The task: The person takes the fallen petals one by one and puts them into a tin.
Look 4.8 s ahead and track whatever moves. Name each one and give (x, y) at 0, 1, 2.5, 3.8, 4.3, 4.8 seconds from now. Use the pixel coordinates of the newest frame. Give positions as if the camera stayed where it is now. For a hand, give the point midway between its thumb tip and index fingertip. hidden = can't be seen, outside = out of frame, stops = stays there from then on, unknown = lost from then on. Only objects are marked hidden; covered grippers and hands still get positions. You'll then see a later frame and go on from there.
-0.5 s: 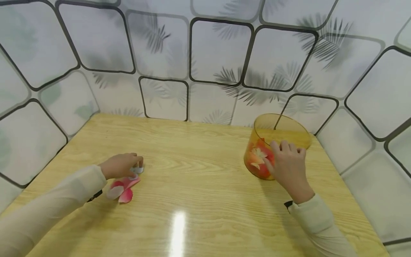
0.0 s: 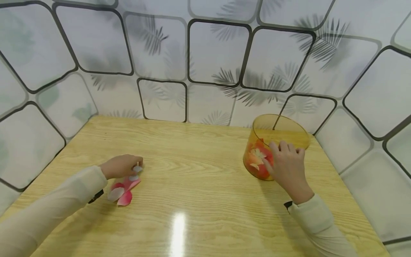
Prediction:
pale blue flower petal: (136, 172) (141, 167) (268, 124) (260, 153) stops
left hand: (140, 172) (144, 163) (268, 125) (177, 167) (141, 178) (137, 182)

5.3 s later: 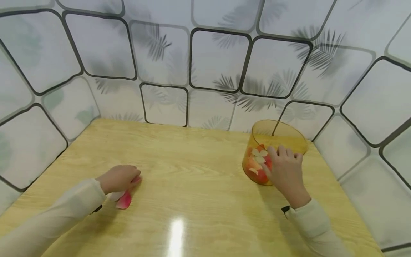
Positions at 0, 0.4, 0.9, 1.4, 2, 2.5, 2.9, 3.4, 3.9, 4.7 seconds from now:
light pink petal: (136, 181) (138, 179) (149, 169) (224, 128) hidden hidden hidden hidden hidden hidden
deep pink petal: (124, 201) (124, 201) (124, 201) (124, 201) (124, 201) (124, 201) (124, 201) (124, 201) (130, 193) (146, 168)
left hand: (136, 181) (138, 177) (150, 168) (222, 130) (265, 122) (225, 149) (175, 179) (138, 197) (132, 194) (150, 171)

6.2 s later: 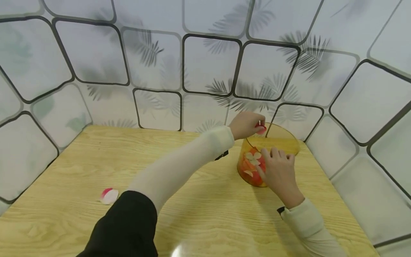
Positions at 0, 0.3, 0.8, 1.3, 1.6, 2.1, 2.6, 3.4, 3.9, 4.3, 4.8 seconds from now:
pinkish white petal: (110, 197) (110, 197) (110, 197) (110, 197) (110, 197) (110, 195) (117, 193) (123, 187) (125, 182) (158, 154) (238, 131)
left hand: (263, 129) (263, 130) (244, 139) (185, 167) (147, 175) (114, 194) (121, 190) (127, 186) (128, 182) (163, 158) (243, 135)

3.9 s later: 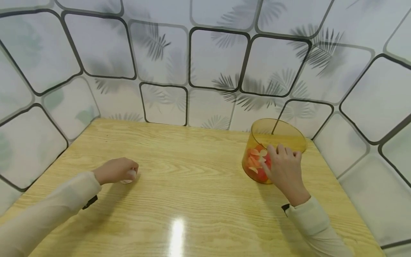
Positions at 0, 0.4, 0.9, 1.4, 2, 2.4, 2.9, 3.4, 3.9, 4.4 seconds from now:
pinkish white petal: (131, 175) (163, 149) (244, 127) hidden hidden hidden hidden hidden hidden hidden
deep pink petal: (121, 182) (121, 182) (121, 182) (121, 182) (125, 178) (126, 177) (128, 176) (131, 174) (194, 141) (270, 122)
left hand: (135, 175) (169, 153) (249, 131) (271, 126) (223, 145) (165, 169) (132, 177) (131, 174) (192, 144) (257, 125)

